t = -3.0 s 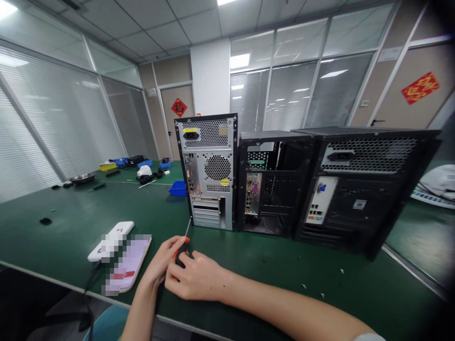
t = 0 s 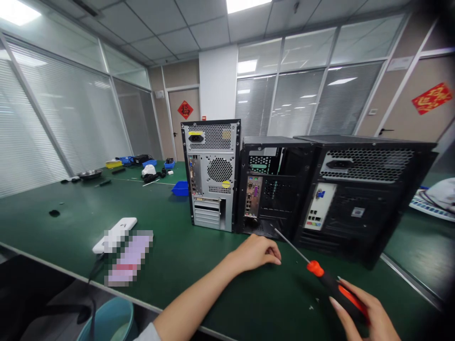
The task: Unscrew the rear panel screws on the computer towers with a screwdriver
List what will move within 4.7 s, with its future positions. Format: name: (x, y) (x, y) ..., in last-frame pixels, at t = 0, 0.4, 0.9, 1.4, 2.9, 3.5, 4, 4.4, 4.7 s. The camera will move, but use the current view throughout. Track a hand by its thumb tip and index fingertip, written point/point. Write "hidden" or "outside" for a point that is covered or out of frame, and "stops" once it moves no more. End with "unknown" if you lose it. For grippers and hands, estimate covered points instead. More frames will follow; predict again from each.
orange and black screwdriver: hidden (317, 265) (290, 262) (283, 263) (284, 264) (292, 228) (302, 189) (265, 165) (259, 164)
small silver screw: hidden (251, 233) (236, 226) (233, 224) (236, 226) (249, 196) (264, 164) (245, 145) (241, 142)
left hand: (281, 266)/(282, 263) (251, 231)/(249, 231) (230, 221)/(230, 221) (229, 222)/(231, 223) (234, 221)/(232, 224) (232, 210)/(238, 212) (219, 156)/(217, 167) (231, 138)/(226, 117) (243, 130)/(231, 119)

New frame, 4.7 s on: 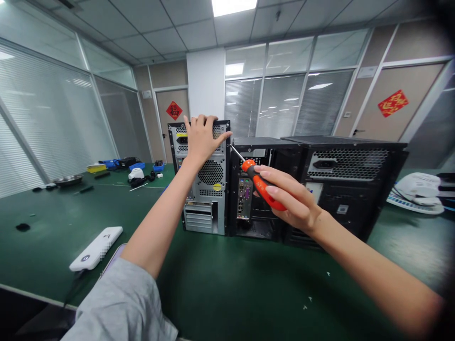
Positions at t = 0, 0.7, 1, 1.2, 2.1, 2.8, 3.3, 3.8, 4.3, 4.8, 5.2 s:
orange and black screwdriver: (250, 168) (244, 168) (236, 161) (234, 158) (225, 160) (226, 163) (221, 160) (223, 160) (223, 161) (221, 159) (221, 157)
left hand: (232, 132)/(220, 121) (236, 128)/(218, 121) (235, 128)/(218, 121) (233, 129)/(217, 121) (217, 165)/(203, 156) (232, 184)/(223, 168) (214, 184)/(217, 156) (208, 184)/(229, 155) (208, 188)/(232, 156) (221, 183)/(224, 145) (231, 182)/(210, 145)
right hand: (261, 194)/(260, 204) (257, 192)/(251, 202) (240, 180)/(238, 171) (235, 169)/(233, 161) (217, 165)/(224, 166) (235, 185)/(234, 165) (231, 184)/(234, 177) (229, 151)/(213, 174) (226, 144)/(217, 165) (225, 151)/(216, 157) (227, 148)/(215, 155)

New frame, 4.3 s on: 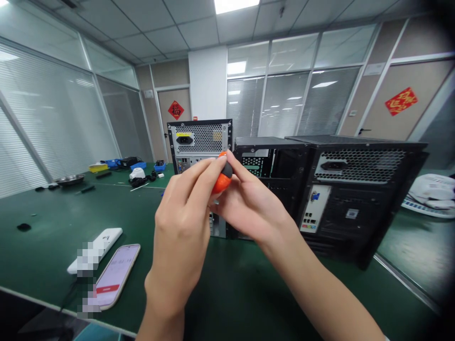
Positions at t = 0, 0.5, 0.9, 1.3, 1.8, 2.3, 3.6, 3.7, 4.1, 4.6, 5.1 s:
left hand: (207, 195)/(235, 159) (222, 189)/(225, 147) (233, 188)/(209, 147) (245, 184)/(200, 163) (238, 180)/(197, 167) (230, 179)/(204, 169) (224, 184)/(228, 159) (226, 185)/(231, 160) (215, 183)/(226, 156) (216, 186)/(237, 160) (228, 192)/(218, 155)
right hand: (228, 144)/(217, 168) (227, 152)/(216, 159) (229, 149)/(216, 157) (224, 154)/(212, 160) (219, 160)/(212, 163) (217, 165)/(211, 163) (249, 177)/(251, 152) (244, 176)/(238, 148) (232, 173)/(215, 142) (233, 171)/(221, 152) (228, 173)/(221, 155)

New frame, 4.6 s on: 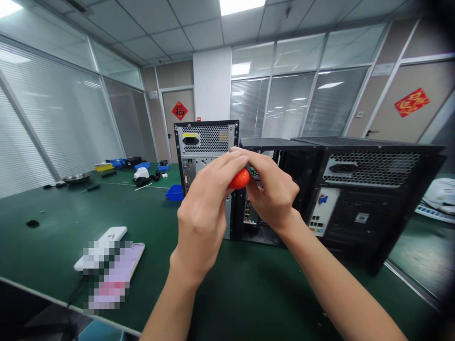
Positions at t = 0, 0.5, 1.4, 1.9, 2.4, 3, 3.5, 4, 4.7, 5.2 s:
left hand: (228, 187)/(252, 161) (240, 193)/(232, 155) (251, 194)/(229, 183) (238, 196)/(234, 178) (232, 197)/(240, 178) (239, 205)/(258, 180) (240, 208)/(260, 183) (243, 207)/(257, 187) (251, 191)/(221, 180) (246, 193)/(231, 180)
right hand: (243, 172)/(232, 153) (238, 174)/(233, 156) (242, 188)/(241, 169) (238, 186)/(249, 174) (250, 175)/(238, 182) (242, 162)/(224, 180) (239, 165)/(228, 173) (236, 166)/(233, 170) (236, 166)/(224, 164) (236, 168)/(225, 162)

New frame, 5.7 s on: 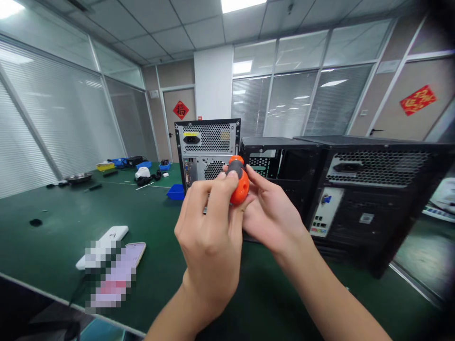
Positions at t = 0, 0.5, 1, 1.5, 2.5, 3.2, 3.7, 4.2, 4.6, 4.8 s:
left hand: (239, 195)/(239, 181) (242, 196)/(247, 184) (241, 199)/(253, 185) (244, 204)/(260, 192) (244, 204)/(259, 180) (257, 187)/(229, 174) (249, 188)/(235, 181) (242, 189)/(235, 178) (239, 192)/(241, 175) (239, 194)/(245, 175)
right hand: (242, 167)/(231, 167) (245, 166)/(234, 175) (248, 166)/(236, 178) (243, 167)/(237, 173) (237, 166)/(234, 165) (241, 165)/(231, 165) (240, 166)/(231, 165) (241, 166)/(230, 165) (250, 172)/(244, 173) (253, 175)/(252, 180)

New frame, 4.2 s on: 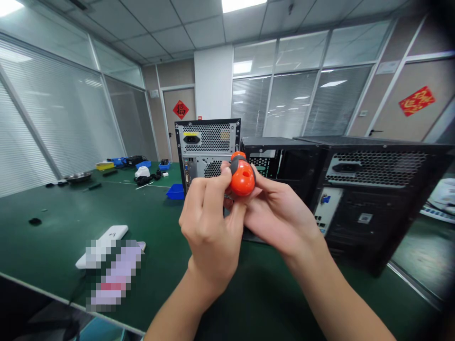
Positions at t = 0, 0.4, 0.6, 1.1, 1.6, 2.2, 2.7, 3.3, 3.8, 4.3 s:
left hand: (242, 189)/(236, 177) (239, 192)/(242, 175) (239, 193)/(246, 175) (238, 193)/(247, 176) (244, 196)/(254, 179) (238, 192)/(250, 170) (235, 195)/(245, 166) (242, 192)/(224, 166) (252, 189)/(224, 169) (257, 187)/(219, 175)
right hand: (241, 166)/(230, 164) (250, 171)/(244, 172) (253, 174)/(252, 179) (259, 164)/(248, 182) (253, 162)/(242, 172) (248, 158)/(236, 166) (243, 159)/(236, 167) (240, 159)/(231, 165) (240, 163)/(230, 163) (239, 171)/(226, 160)

